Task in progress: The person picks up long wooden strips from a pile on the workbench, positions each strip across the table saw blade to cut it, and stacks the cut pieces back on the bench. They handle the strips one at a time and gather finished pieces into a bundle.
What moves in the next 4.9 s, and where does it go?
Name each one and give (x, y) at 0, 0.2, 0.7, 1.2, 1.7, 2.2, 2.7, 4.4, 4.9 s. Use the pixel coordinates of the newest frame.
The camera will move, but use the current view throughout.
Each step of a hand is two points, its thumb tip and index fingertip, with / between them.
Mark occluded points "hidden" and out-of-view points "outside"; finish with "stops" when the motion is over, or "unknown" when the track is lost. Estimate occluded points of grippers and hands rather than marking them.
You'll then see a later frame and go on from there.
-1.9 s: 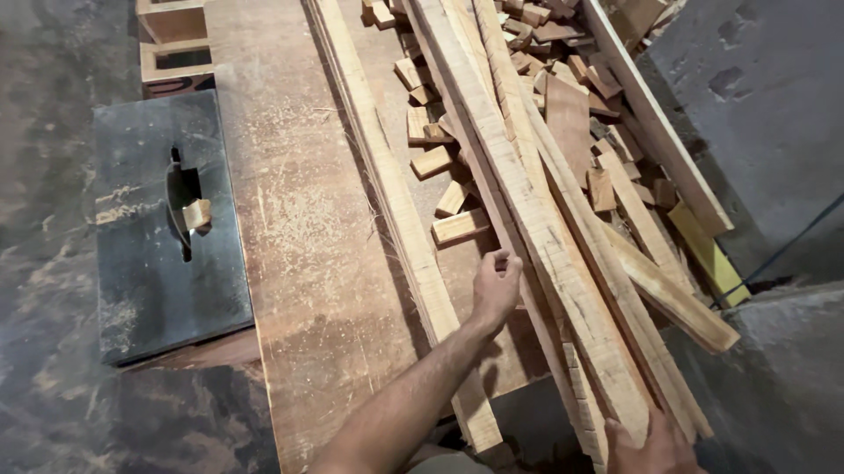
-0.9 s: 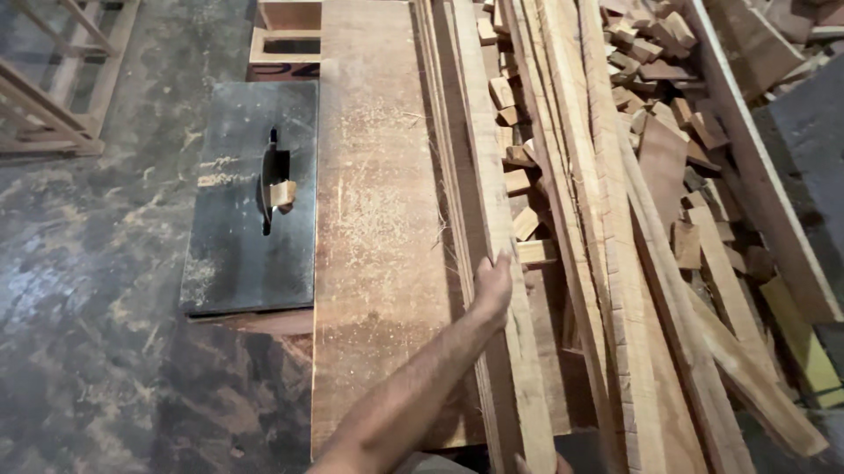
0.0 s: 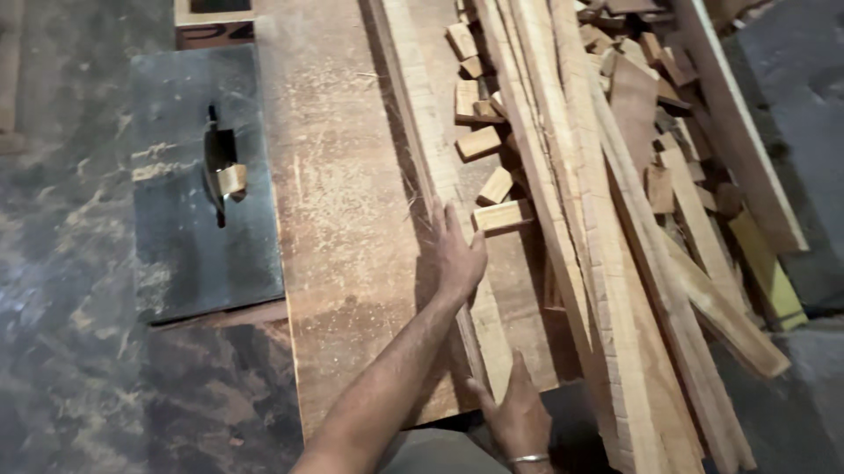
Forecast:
long wooden strip with saw marks: (589, 165) (589, 165) (589, 165) (589, 165) (589, 165) (589, 165) (593, 169) (593, 187) (593, 187)
left hand: (480, 230)/(444, 200) (479, 238)/(445, 205) (480, 245)/(447, 212) (480, 249)/(451, 213) (480, 247)/(447, 213) (495, 247)/(471, 210) (536, 256)/(523, 232) unknown
right hand: (477, 383)/(519, 348) (476, 387)/(514, 354) (487, 381)/(519, 360) (501, 378)/(512, 374) (515, 374)/(528, 369) (586, 383)/(641, 377) (595, 395)/(639, 393) (467, 362)/(498, 324) (453, 363)/(469, 316)

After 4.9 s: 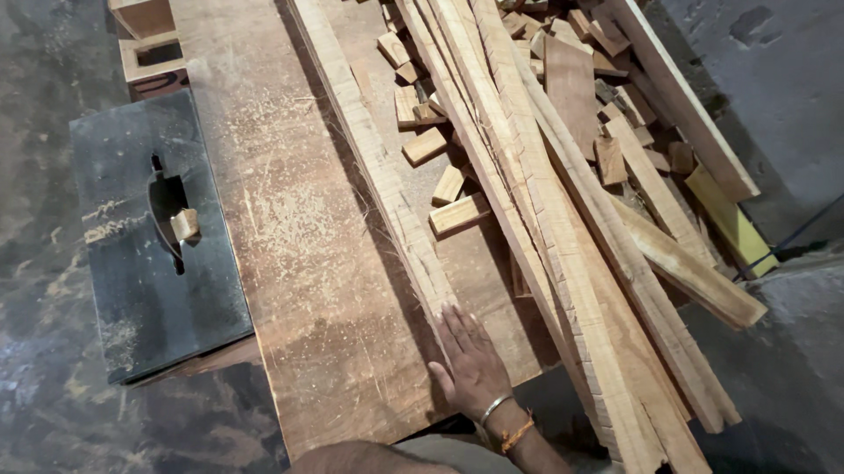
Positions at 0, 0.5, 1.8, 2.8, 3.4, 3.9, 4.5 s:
bundle of long wooden strips: (382, 184) (382, 184) (382, 184) (382, 184) (382, 184) (395, 201) (414, 234)
long wooden strip with saw marks: (535, 165) (535, 165) (521, 178) (398, 178) (396, 187) (404, 199) (424, 229)
right hand: (434, 366)/(441, 316) (431, 362)/(434, 311) (541, 424)/(575, 389) (486, 377)/(504, 347) (473, 374)/(503, 339) (460, 371)/(482, 329) (495, 432)/(514, 387)

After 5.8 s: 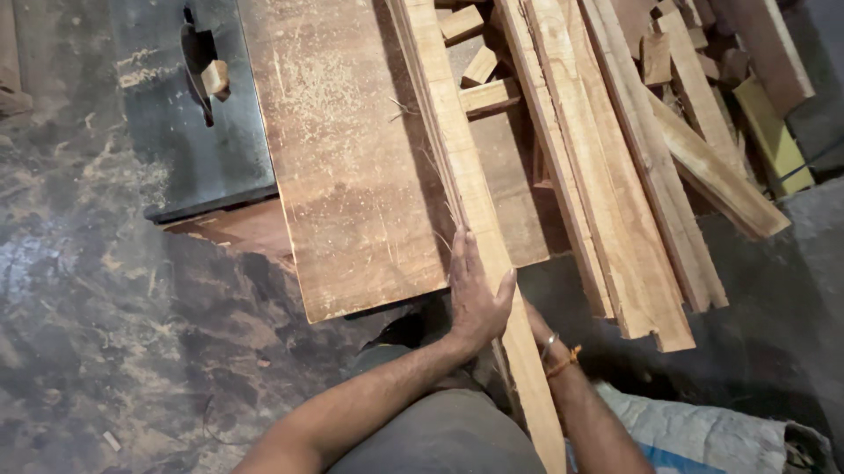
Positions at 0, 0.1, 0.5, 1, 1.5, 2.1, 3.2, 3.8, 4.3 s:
bundle of long wooden strips: (462, 165) (463, 171) (479, 228) (476, 282) (460, 327) (460, 329) (466, 340) (435, 339) (467, 349)
long wooden strip with saw marks: (470, 165) (471, 171) (486, 228) (481, 283) (464, 330) (462, 328) (471, 349) (447, 345) (502, 349)
left hand: (511, 271)/(464, 231) (510, 274)/(465, 235) (505, 287)/(465, 264) (450, 288)/(481, 294) (434, 312)/(472, 325) (460, 389)/(433, 358) (464, 401)/(508, 414) (434, 408)/(483, 397) (433, 386)/(479, 388)
right hand: (496, 283)/(477, 277) (507, 303)/(486, 298) (530, 393)/(508, 397) outside outside outside outside/(531, 467) (525, 466)/(498, 440) (548, 419)/(518, 424)

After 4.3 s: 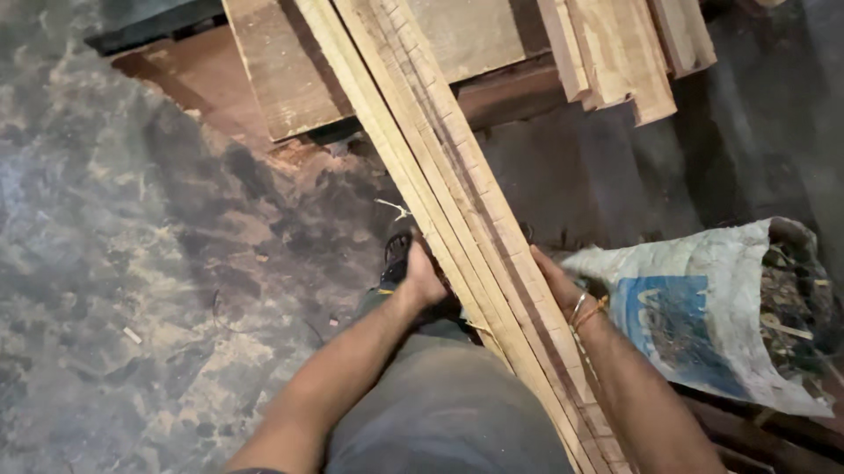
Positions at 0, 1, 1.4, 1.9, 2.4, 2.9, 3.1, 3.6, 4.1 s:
bundle of long wooden strips: (448, 191) (419, 212) (406, 214) (328, 237) (182, 283) (70, 291) (18, 289) outside outside
long wooden strip with saw marks: (483, 184) (460, 199) (440, 197) (358, 206) (189, 246) (62, 257) (6, 254) outside outside
left hand: (414, 226)/(462, 228) (425, 241)/(458, 244) (418, 254)/(447, 251) (356, 268)/(385, 253) (214, 294)/(240, 267) (99, 296)/(122, 265) (45, 298)/(69, 265) outside outside
right hand: (531, 247)/(501, 259) (545, 294)/(514, 309) (546, 299)/(519, 317) (490, 272)/(476, 301) (325, 246)/(368, 263) (159, 217)/(215, 237) (129, 201)/(167, 207) outside outside

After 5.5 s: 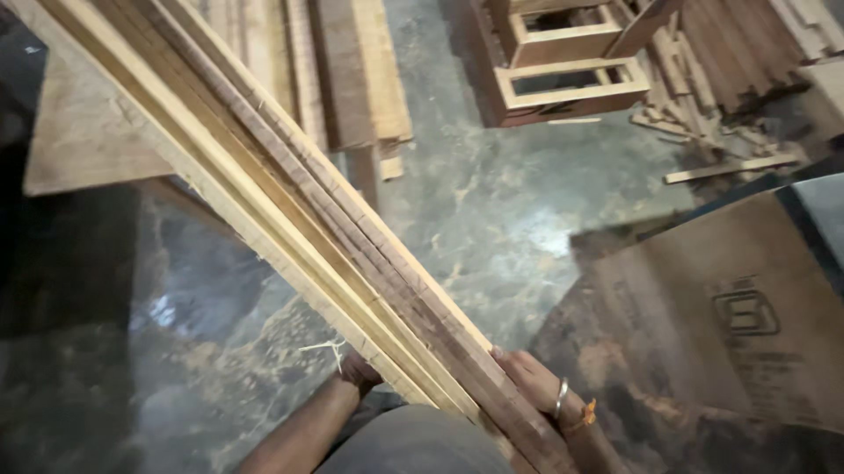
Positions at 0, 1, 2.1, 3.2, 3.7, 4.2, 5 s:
bundle of long wooden strips: (363, 290) (501, 45) outside outside outside outside outside
long wooden strip with saw marks: (402, 267) (525, 62) outside outside outside outside outside
left hand: (386, 322)/(404, 313) (498, 114)/(515, 117) outside outside outside outside outside
right hand: (497, 351)/(487, 376) (590, 171)/(579, 188) outside outside outside outside outside

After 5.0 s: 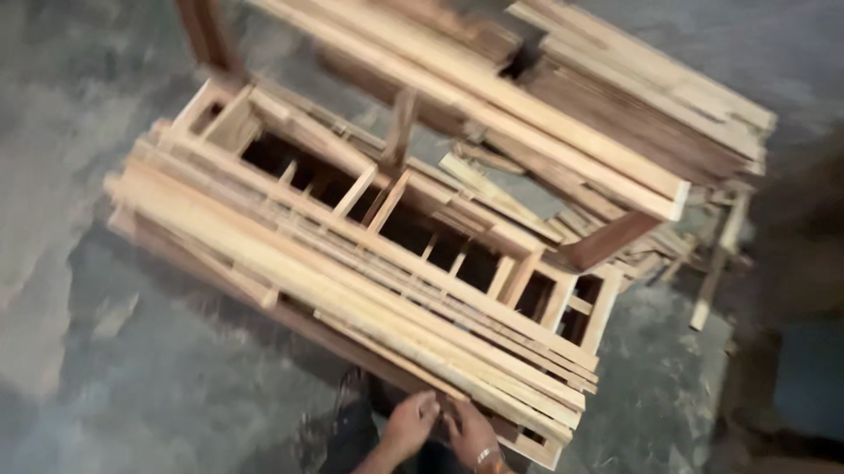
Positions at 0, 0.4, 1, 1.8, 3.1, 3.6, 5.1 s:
left hand: (437, 405)/(432, 393) (443, 393)/(447, 374) outside outside outside outside outside
right hand: (446, 416)/(449, 396) (450, 403)/(465, 388) outside outside outside outside outside

